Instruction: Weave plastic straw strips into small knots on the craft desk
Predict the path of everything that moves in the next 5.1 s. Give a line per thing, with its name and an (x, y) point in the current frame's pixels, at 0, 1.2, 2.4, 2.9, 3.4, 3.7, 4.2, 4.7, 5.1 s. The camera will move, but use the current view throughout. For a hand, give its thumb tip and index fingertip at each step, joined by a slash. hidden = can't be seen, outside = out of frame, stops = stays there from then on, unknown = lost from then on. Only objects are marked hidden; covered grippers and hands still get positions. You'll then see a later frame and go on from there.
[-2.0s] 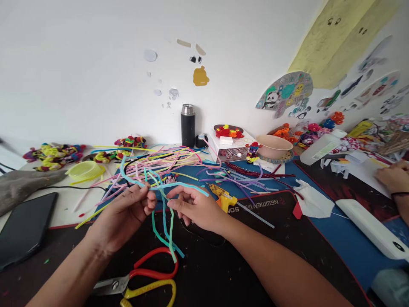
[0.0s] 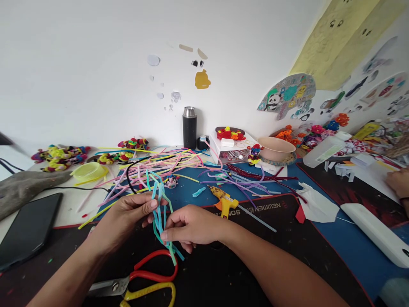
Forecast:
light blue pipe cleaner: (161, 229) (169, 247) (168, 236) (178, 202) (174, 189) (172, 186) stops
left hand: (166, 205)/(163, 208) (180, 223)/(171, 231) (181, 224)/(178, 224) (182, 228)/(179, 222) (168, 199)/(160, 208) (161, 195)/(156, 188) (163, 196)/(156, 198) (157, 195)/(151, 194) (150, 194)/(149, 194)
right hand: (155, 243)/(165, 244) (162, 205)/(174, 213) (167, 197)/(175, 207) (187, 176)/(184, 185) (193, 170)/(189, 180) (194, 170)/(191, 179) stops

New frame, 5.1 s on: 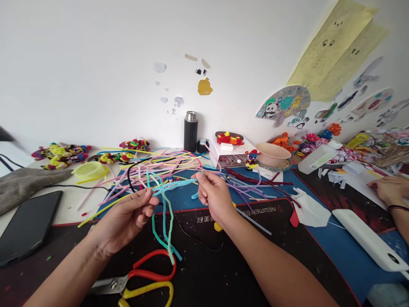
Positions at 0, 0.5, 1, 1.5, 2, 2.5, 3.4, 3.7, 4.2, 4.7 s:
light blue pipe cleaner: (174, 185) (173, 186) (178, 190) (177, 188) (177, 187) (177, 188) (175, 191) (175, 190) (175, 189) (178, 193)
left hand: (150, 195)/(150, 194) (153, 198)/(151, 192) (163, 203)/(155, 197) (164, 203)/(157, 196) (164, 202)/(158, 197) (163, 200)/(156, 196) (166, 202)/(157, 198) (164, 203)/(156, 198) (160, 202)/(155, 195) (166, 210)/(168, 203)

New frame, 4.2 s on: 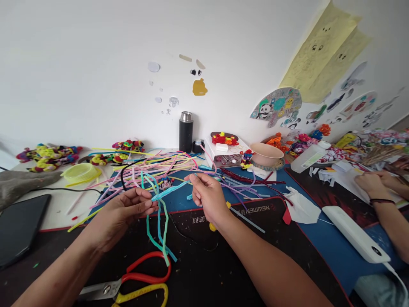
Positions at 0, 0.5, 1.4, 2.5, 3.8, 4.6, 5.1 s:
light blue pipe cleaner: (170, 190) (173, 195) (171, 227) (154, 198) (165, 196) (166, 198) (168, 201)
left hand: (155, 204)/(149, 197) (161, 212)/(163, 205) (176, 217)/(172, 220) (151, 192)/(146, 197) (161, 200)/(159, 199) (162, 201)/(161, 205) (167, 205)/(161, 212)
right hand: (190, 173)/(185, 181) (191, 171)/(186, 181) (171, 190)/(169, 201) (162, 202)/(164, 218) (169, 192)/(173, 201) (167, 195)/(173, 204) (164, 197)/(173, 205)

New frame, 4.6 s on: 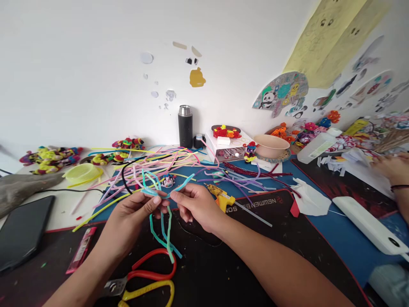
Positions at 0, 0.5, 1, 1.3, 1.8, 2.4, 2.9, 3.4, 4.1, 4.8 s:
left hand: (163, 198)/(162, 202) (168, 202)/(163, 209) (174, 207)/(165, 219) (178, 212)/(164, 224) (175, 220)/(165, 225) (179, 223)/(170, 229) (184, 221)/(176, 231) (183, 221)/(176, 228) (170, 202)/(168, 197) (173, 202)/(168, 202)
right hand: (168, 192)/(175, 200) (165, 194)/(174, 201) (162, 199)/(174, 206) (160, 203)/(171, 209) (159, 206)/(171, 209) (158, 205)/(171, 207) (156, 207)/(169, 208) (156, 209)/(171, 209) (163, 195)/(174, 198) (165, 193)/(172, 199)

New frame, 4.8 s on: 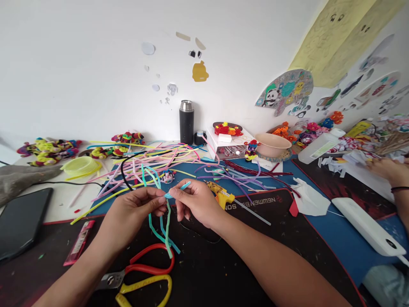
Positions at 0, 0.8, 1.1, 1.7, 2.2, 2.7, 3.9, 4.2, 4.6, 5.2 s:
light blue pipe cleaner: (171, 194) (167, 191) (169, 194) (168, 196) (165, 198) (166, 199) stops
left hand: (172, 198)/(167, 198) (165, 189)/(161, 194) (169, 191)/(163, 196) (170, 194)/(165, 190) (170, 197)/(165, 201) (170, 195)/(163, 195) (174, 201)/(168, 210) (171, 197)/(166, 208) (175, 202)/(169, 210) (175, 208)/(163, 216)
right hand: (165, 189)/(171, 195) (167, 188)/(167, 190) (167, 190)/(163, 193) (167, 196)/(174, 210) (161, 203)/(173, 216) (161, 206)/(168, 210) (162, 196)/(169, 218) (162, 202)/(178, 211) (163, 202)/(179, 211) (164, 198)/(179, 213)

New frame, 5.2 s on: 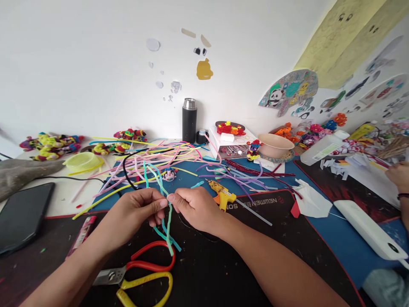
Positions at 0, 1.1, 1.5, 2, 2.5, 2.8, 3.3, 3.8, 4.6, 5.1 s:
left hand: (178, 206)/(165, 213) (166, 201)/(166, 207) (172, 199)/(171, 209) (176, 198)/(162, 220) (170, 190)/(162, 217) (173, 195)/(169, 215) (171, 194)/(161, 213) (173, 197)/(168, 207) (176, 198)/(160, 220) (169, 201)/(168, 200)
right hand: (166, 196)/(181, 211) (170, 185)/(183, 206) (172, 185)/(185, 206) (169, 192)/(180, 210) (173, 182)/(185, 204) (172, 184)/(183, 205) (170, 189)/(181, 208) (174, 182)/(185, 204) stops

